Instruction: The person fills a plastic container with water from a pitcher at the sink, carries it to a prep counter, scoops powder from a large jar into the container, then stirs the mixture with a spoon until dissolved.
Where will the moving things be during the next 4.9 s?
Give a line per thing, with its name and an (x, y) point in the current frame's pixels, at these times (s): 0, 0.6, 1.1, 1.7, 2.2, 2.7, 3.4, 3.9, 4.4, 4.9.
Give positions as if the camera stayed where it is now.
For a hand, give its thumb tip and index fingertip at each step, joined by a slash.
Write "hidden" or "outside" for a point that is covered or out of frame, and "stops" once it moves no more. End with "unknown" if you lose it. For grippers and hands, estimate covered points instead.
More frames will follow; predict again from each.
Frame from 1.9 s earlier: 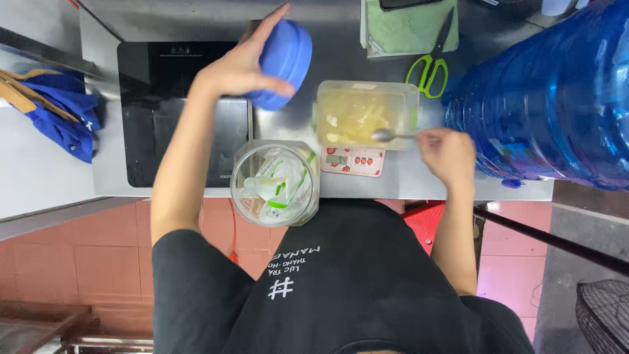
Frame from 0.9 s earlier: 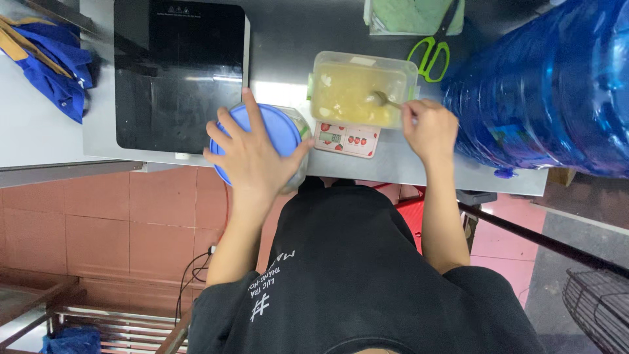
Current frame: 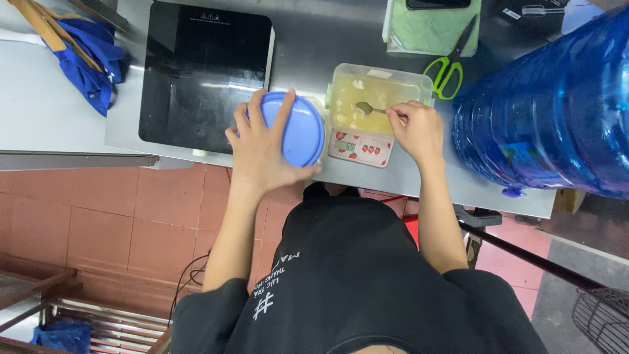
round blue lid: (285, 130) (285, 104) (284, 99) (286, 84) (286, 86) (282, 88) (283, 88) stops
large clear plastic jar: (291, 134) (292, 110) (292, 106) (294, 95) stops
metal spoon: (380, 111) (383, 113) (386, 124) (402, 126) (406, 134) (402, 134) (411, 112) (390, 115) (374, 130) (373, 114)
left hand: (313, 172)/(290, 93) (318, 90)/(268, 55) (305, 66)/(272, 55) (308, 52)/(275, 40) (307, 54)/(275, 41) (304, 55)/(271, 42) (302, 55)/(270, 42) (304, 56)/(271, 43) (305, 55)/(272, 41) (309, 54)/(276, 39)
right hand: (391, 113)/(393, 113) (389, 111)/(390, 109) (399, 120)/(400, 117) (415, 126)/(416, 124) (421, 131)/(422, 129) (427, 132)/(428, 130) (415, 118)/(416, 117) (401, 115)/(402, 111) (391, 123)/(391, 119) (394, 115)/(395, 113)

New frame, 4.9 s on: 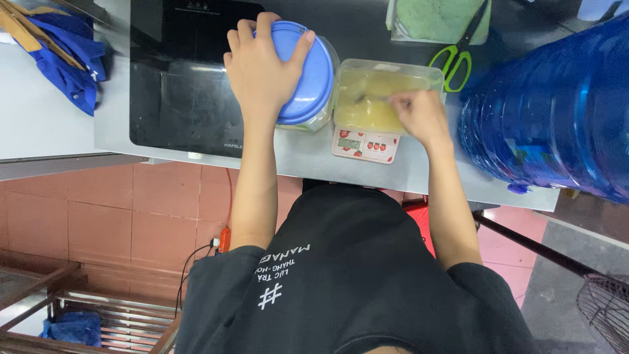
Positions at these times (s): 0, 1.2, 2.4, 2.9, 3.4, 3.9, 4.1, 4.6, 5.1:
round blue lid: (289, 73) (285, 76) (281, 75) (281, 75) (282, 77) (281, 78) (277, 79) stops
large clear plastic jar: (296, 83) (292, 84) (289, 83) (289, 83) (290, 85) (289, 86) (286, 86) stops
metal spoon: (377, 98) (406, 117) (410, 112) (416, 100) (411, 104) (387, 119) (402, 99) (395, 124) (419, 110)
left hand: (313, 38)/(276, 21) (306, 41)/(271, 24) (302, 40)/(266, 25) (302, 40)/(267, 23) (303, 42)/(268, 26) (302, 43)/(267, 26) (299, 45)/(264, 29) (295, 47)/(261, 29) (294, 47)/(260, 30)
right hand: (400, 100)/(400, 97) (434, 116)/(436, 115) (429, 114)/(430, 114) (424, 103)/(427, 104) (419, 103)/(419, 104) (407, 118)/(407, 114) (413, 107)/(415, 104) (409, 122)/(411, 116) (430, 113)/(433, 111)

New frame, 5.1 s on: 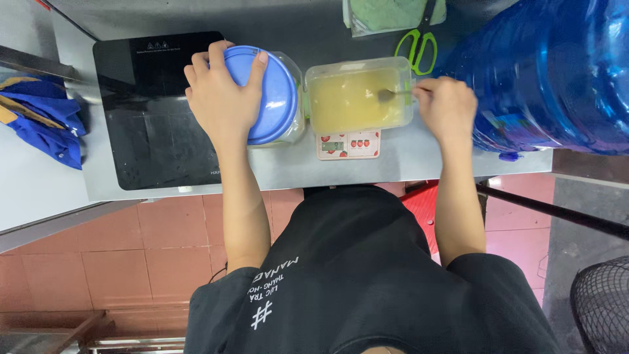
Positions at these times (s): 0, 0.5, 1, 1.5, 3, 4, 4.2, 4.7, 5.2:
metal spoon: (403, 92) (390, 94) (401, 78) (383, 109) (400, 89) (360, 101) (358, 86) (351, 80) (348, 79)
right hand: (414, 94)/(416, 91) (404, 96)/(406, 95) (411, 83)/(413, 83) (410, 102)/(407, 101) (411, 94)/(410, 97) (375, 92)/(378, 91) (375, 84)/(375, 84) (365, 77)/(367, 75) (364, 74)/(364, 72)

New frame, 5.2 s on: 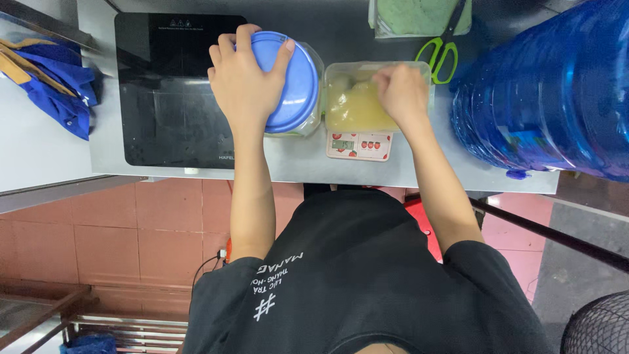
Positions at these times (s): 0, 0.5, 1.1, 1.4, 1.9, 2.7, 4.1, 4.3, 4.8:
metal spoon: (366, 81) (366, 80) (401, 72) (415, 79) (397, 111) (368, 102) (353, 92) (370, 116) (357, 85)
right hand: (383, 77)/(383, 75) (380, 80)/(383, 79) (410, 79)/(413, 77) (427, 91)/(428, 92) (407, 108)/(406, 105) (394, 111)/(397, 112) (371, 99)/(378, 106) (368, 107)/(378, 113) (363, 102)/(373, 107)

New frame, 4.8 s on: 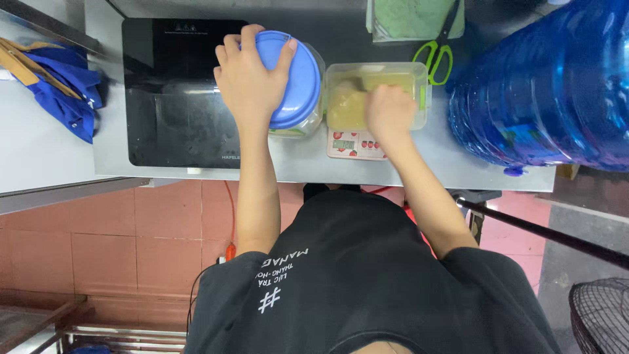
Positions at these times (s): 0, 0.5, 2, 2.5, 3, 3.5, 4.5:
round blue lid: (277, 80) (277, 82) (271, 88) (268, 88) (269, 86) (268, 87) (273, 86)
metal spoon: (362, 90) (350, 124) (352, 108) (398, 107) (385, 132) (378, 116) (358, 109)
left hand: (295, 46)/(261, 34) (293, 47)/(260, 35) (287, 52)/(254, 40) (283, 52)/(249, 39) (285, 50)/(251, 38) stops
right hand: (368, 106)/(377, 111) (364, 113)/(376, 115) (371, 127)/(375, 134) (388, 128)/(389, 134) (387, 133)/(391, 139) (397, 120)/(400, 127) (369, 105)/(368, 109)

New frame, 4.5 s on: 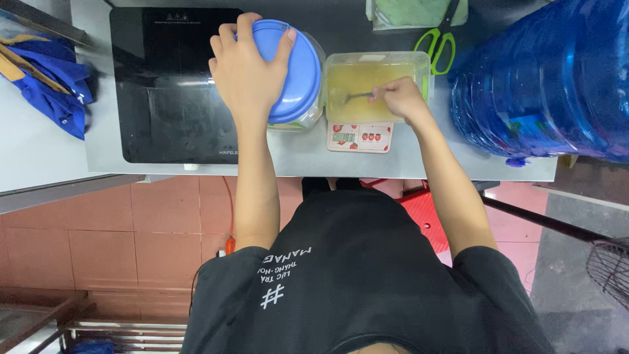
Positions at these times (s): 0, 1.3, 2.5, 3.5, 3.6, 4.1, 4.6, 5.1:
round blue lid: (276, 72) (274, 73) (269, 72) (270, 73) (269, 72) (268, 75) (264, 76) (258, 75)
large clear plastic jar: (284, 81) (282, 82) (278, 81) (278, 82) (278, 82) (277, 84) (274, 85) (270, 84)
metal spoon: (360, 95) (365, 89) (381, 69) (369, 88) (382, 89) (405, 111) stops
left hand: (292, 34)/(256, 20) (289, 36)/(254, 23) (285, 35)/(248, 21) (285, 35)/(248, 21) (285, 35)/(249, 22) (283, 39)/(246, 25) (280, 40)/(243, 24) (281, 56)/(234, 15)
right hand: (371, 91)/(370, 95) (393, 88)/(399, 91) (399, 72)/(401, 70) (386, 86)/(386, 90) (399, 88)/(398, 89) (414, 131)/(414, 116) (441, 113)/(444, 105) (435, 97)/(416, 101)

